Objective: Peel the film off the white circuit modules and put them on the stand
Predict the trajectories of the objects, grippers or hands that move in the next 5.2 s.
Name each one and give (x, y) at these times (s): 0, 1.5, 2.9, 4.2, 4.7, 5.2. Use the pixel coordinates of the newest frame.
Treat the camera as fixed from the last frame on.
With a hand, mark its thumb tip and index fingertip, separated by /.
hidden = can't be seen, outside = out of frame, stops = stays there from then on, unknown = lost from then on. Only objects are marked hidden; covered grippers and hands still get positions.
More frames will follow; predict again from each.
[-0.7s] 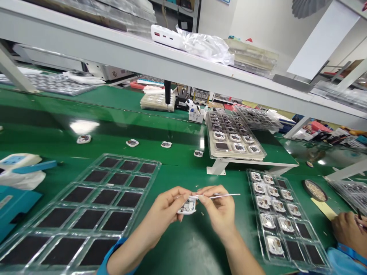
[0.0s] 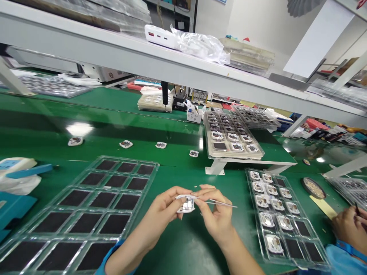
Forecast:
metal tweezers: (216, 202) (226, 200) (228, 189) (228, 202) (226, 194) (224, 191)
white circuit module: (186, 203) (220, 145) stops
white circuit module: (217, 135) (219, 135) (202, 192) (196, 199) stops
left hand: (193, 196)/(193, 197) (217, 133)/(213, 132) (204, 185)/(205, 184) (203, 186)/(199, 194) stops
right hand: (197, 199)/(198, 201) (212, 194)/(214, 194) (212, 185)/(213, 186) (206, 197)/(208, 199) (207, 191)/(209, 193) (207, 191)/(210, 192)

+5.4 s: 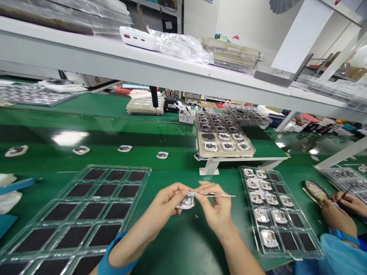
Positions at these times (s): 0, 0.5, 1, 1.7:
metal tweezers: (214, 196) (216, 193) (222, 188) (230, 192)
white circuit module: (186, 201) (188, 200) (187, 194) (195, 143)
left hand: (193, 190)/(192, 196) (193, 193)/(195, 195) (193, 187)/(193, 187) (203, 148)/(199, 139)
right hand: (197, 193)/(198, 195) (199, 192)/(200, 194) (212, 186)/(213, 187) (219, 188)/(219, 189)

